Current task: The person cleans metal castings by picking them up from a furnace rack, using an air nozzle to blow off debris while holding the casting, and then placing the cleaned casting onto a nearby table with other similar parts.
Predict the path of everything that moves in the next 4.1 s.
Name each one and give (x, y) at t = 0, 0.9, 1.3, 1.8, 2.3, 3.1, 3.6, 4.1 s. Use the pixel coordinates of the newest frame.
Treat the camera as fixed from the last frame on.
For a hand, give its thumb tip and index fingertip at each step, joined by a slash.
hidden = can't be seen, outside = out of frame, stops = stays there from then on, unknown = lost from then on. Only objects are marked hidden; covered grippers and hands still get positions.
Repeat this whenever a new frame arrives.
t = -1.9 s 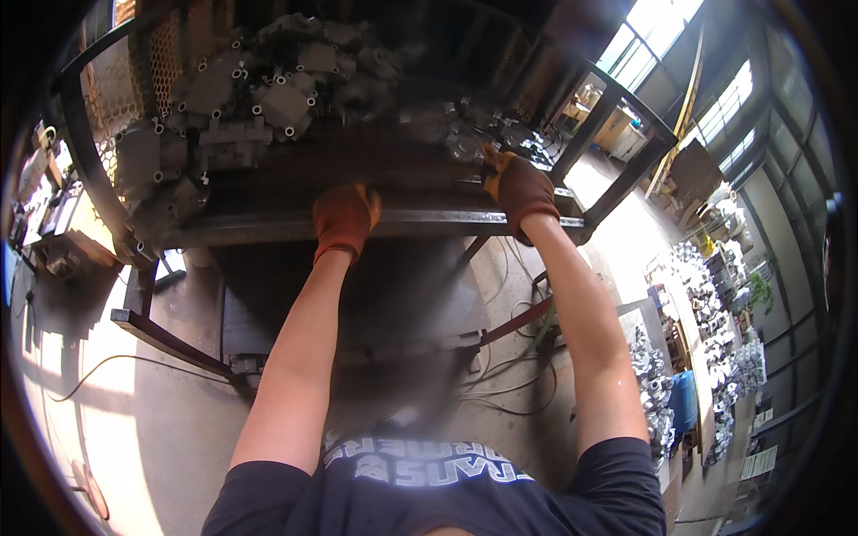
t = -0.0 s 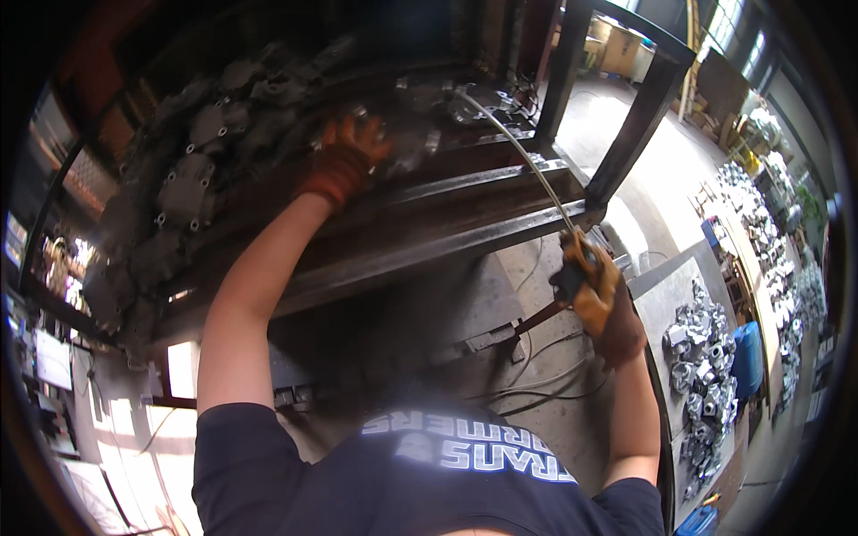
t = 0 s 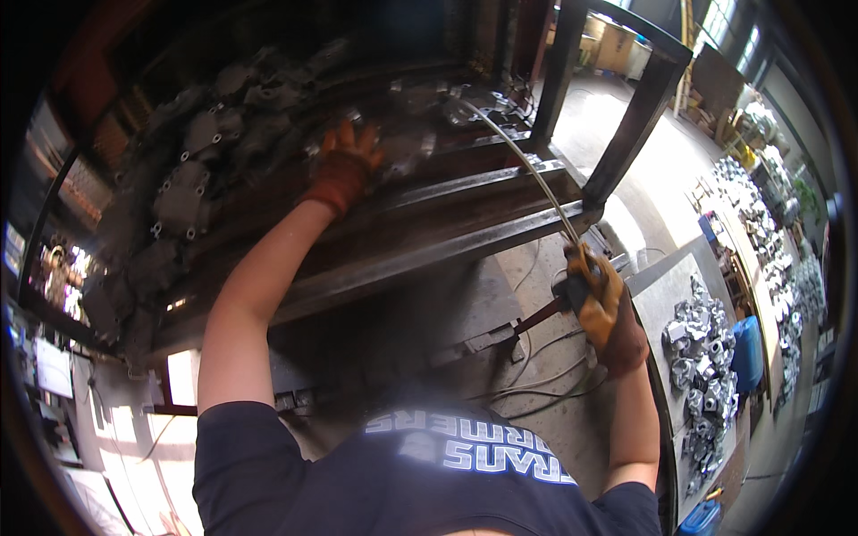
air blow gun with long metal nozzle: (576, 248) (482, 231) (534, 267) (556, 377) outside outside outside outside
pair of grey metal castings: (383, 145) (272, 98) (239, 157) (310, 230) (491, 383) (626, 477) (666, 480) (696, 479)
left hand: (365, 170)/(379, 139) (211, 121)/(224, 96) (182, 222)/(190, 192) (266, 265)/(247, 233) (449, 375)/(459, 350) (612, 434)/(625, 435) (657, 451)/(661, 450) (699, 457)/(698, 457)
right hand: (575, 291)/(575, 258) (494, 282)/(509, 237) (526, 325)/(527, 286) (562, 415)/(576, 383) outside outside outside outside

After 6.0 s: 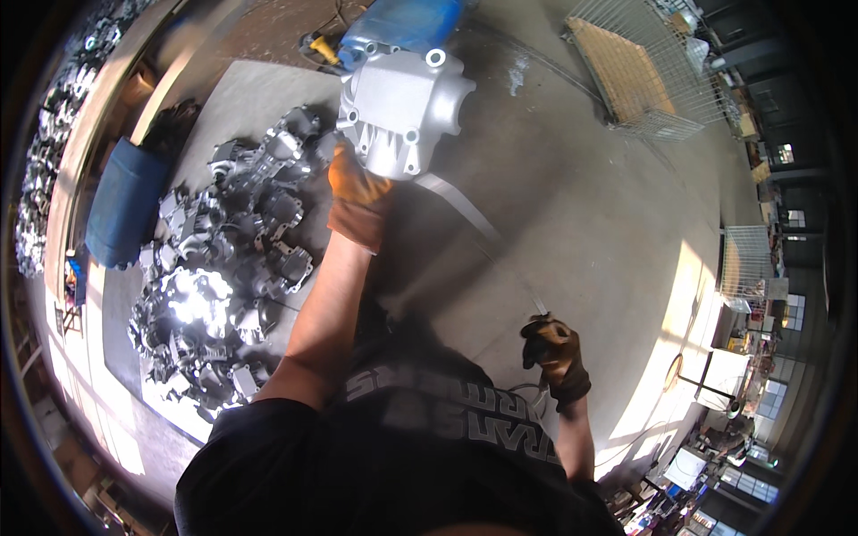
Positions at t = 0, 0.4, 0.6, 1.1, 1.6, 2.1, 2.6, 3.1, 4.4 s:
air blow gun with long metal nozzle: (542, 319) (541, 320) (548, 318) (492, 271) (407, 172) (287, 141) (274, 154) (253, 161) (425, 294)
pair of grey metal castings: (399, 114) (464, 95) (454, 103) (302, 135) (305, 142) stops
left hand: (363, 144)/(367, 121) (402, 98)/(434, 84) (404, 98)/(432, 90) (273, 141)/(282, 145) (260, 159)/(258, 157) (295, 276)/(279, 260) (307, 343)/(294, 335) (327, 389)/(320, 385) (389, 426)/(380, 422)
right hand: (533, 339)/(531, 325) (539, 341)/(539, 322) (545, 341)/(554, 317) (490, 309)/(491, 290) (413, 194)/(415, 180) (302, 155)/(307, 139) (287, 163)/(293, 150) (266, 161)/(272, 156) (385, 293)/(369, 281)

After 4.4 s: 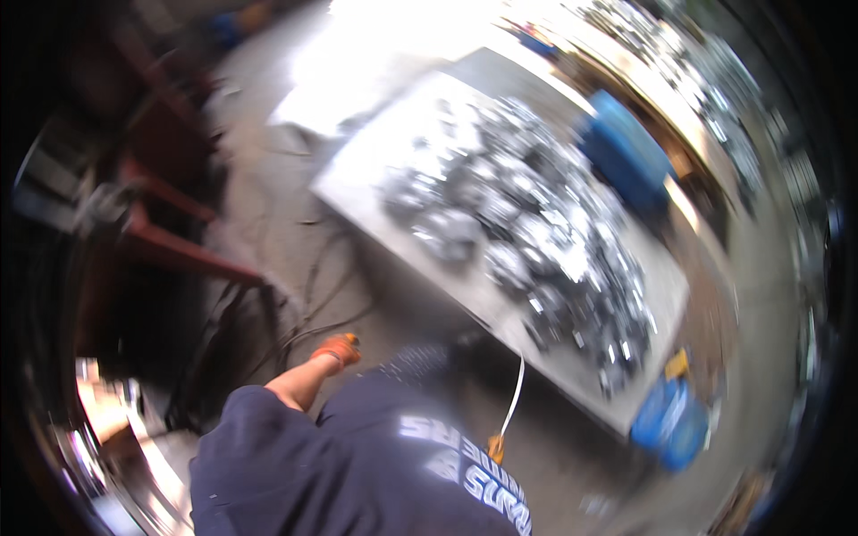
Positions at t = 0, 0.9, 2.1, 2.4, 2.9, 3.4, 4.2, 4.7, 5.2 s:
air blow gun with long metal nozzle: (499, 440) (327, 337) (54, 246) (59, 238) (61, 239) (68, 221) (77, 296) (75, 311) (58, 281)
pair of grey metal castings: hidden (69, 224) (69, 224) (69, 224) (69, 224) (69, 224) (83, 208) (42, 213) (58, 254)
left hand: (356, 355)/(357, 343) (71, 296)/(64, 295) (74, 297)/(79, 304) (75, 298)/(79, 304) (78, 299)/(81, 302) (72, 286)/(70, 278) (88, 223)/(84, 202) (46, 225)/(43, 217) (58, 256)/(52, 251)
right hand: (511, 406)/(524, 393) (326, 306)/(340, 275) (59, 257)/(56, 242) (62, 250)/(65, 237) (62, 247)/(64, 234) (74, 239)/(75, 225) (80, 310)/(80, 300) (78, 324)/(79, 315) (65, 300)/(63, 286)

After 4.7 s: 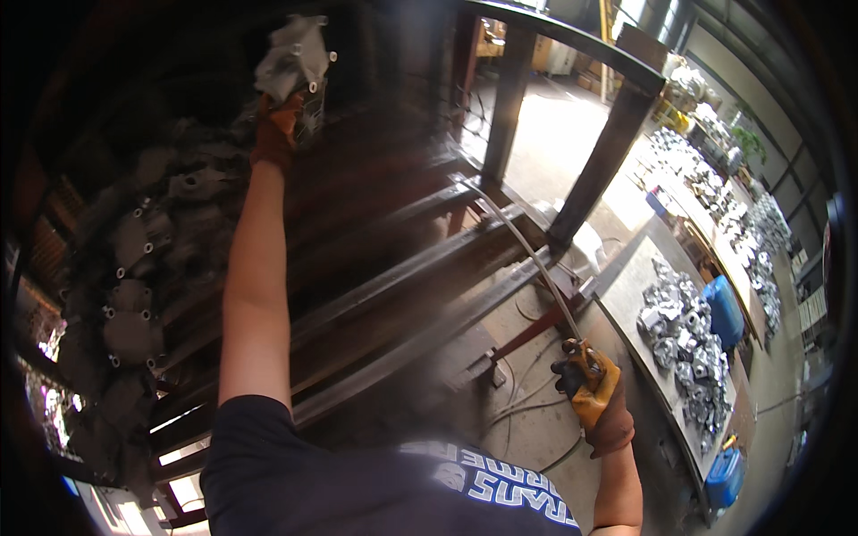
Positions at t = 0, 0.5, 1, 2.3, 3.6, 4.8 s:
air blow gun with long metal nozzle: (583, 351) (468, 258) (457, 254) (510, 261) outside (678, 523)
pair of grey metal castings: (295, 74) (285, 169) (298, 194) (332, 138) (644, 403) (688, 427)
left hand: (304, 99)/(293, 81) (301, 175)/(282, 154) (296, 199)/(286, 187) (315, 145)/(328, 122) (637, 377)/(649, 383) (678, 429)/(676, 430)
right hand: (564, 373)/(566, 358) (482, 309)/(488, 279) (469, 284)/(468, 253) (521, 294)/(528, 270) outside (674, 522)/(672, 521)

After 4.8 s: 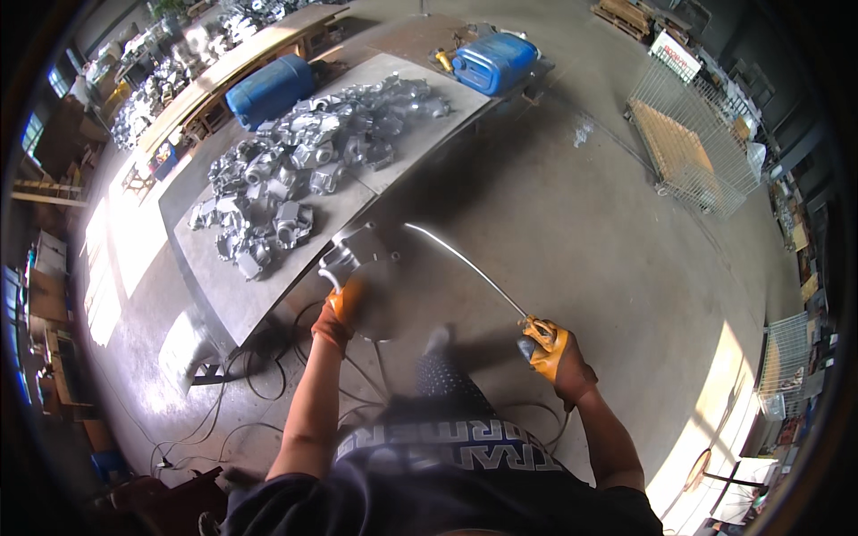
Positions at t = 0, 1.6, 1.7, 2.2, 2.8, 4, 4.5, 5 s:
air blow gun with long metal nozzle: (531, 324) (466, 122) (468, 121) (469, 121) (491, 124) (494, 126) (472, 115) (449, 216)
pair of grey metal castings: (362, 265) (432, 138) (431, 138) (433, 140) (434, 129) (424, 122) (417, 128) (417, 128)
left hand: (363, 290)/(366, 282) (437, 161)/(441, 152) (437, 162)/(441, 152) (442, 160)/(440, 152) (446, 153)/(441, 144) (431, 155)/(428, 155) (395, 153)/(397, 160) (380, 378)/(376, 388)
right hand: (520, 352)/(520, 337) (468, 124)/(476, 125) (470, 125)/(478, 125) (468, 123)/(476, 123) (485, 124)/(491, 130) (491, 125)/(499, 133) (473, 126)/(478, 124) (461, 221)/(453, 211)

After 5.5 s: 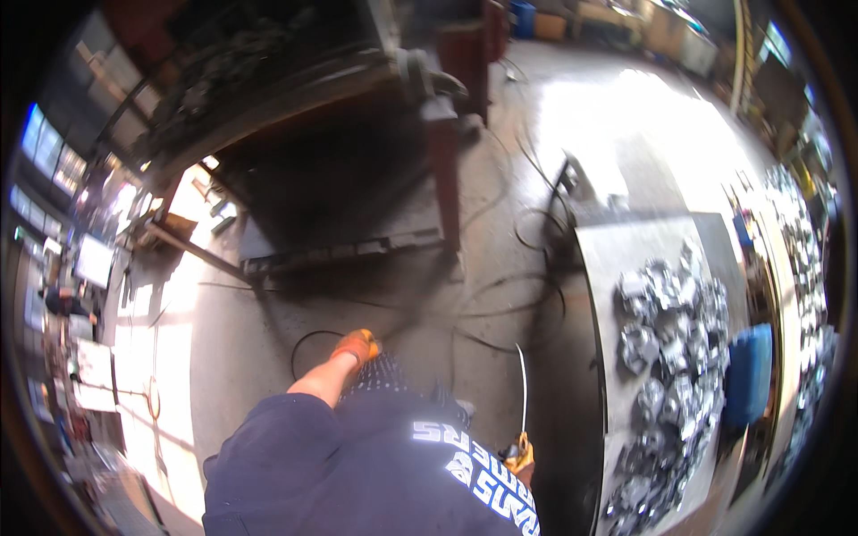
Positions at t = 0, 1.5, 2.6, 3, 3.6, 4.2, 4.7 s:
air blow gun with long metal nozzle: (523, 440) (353, 141) (294, 131) (294, 138) (287, 102) (298, 83) (291, 75)
single grey metal casting: hidden hidden (183, 94) (182, 76) (336, 56) (325, 53) (335, 54)
left hand: (377, 341)/(372, 334) (199, 205)/(194, 203) (185, 105)/(183, 93) (184, 78)/(181, 70) (307, 53)/(312, 53) (308, 54)/(305, 42) (300, 52)/(302, 52)
right hand: (506, 447)/(512, 438) (341, 160)/(351, 144) (282, 157)/(295, 135) (288, 155)/(292, 142) (279, 122)/(288, 107) (289, 100)/(302, 91) (281, 98)/(295, 86)

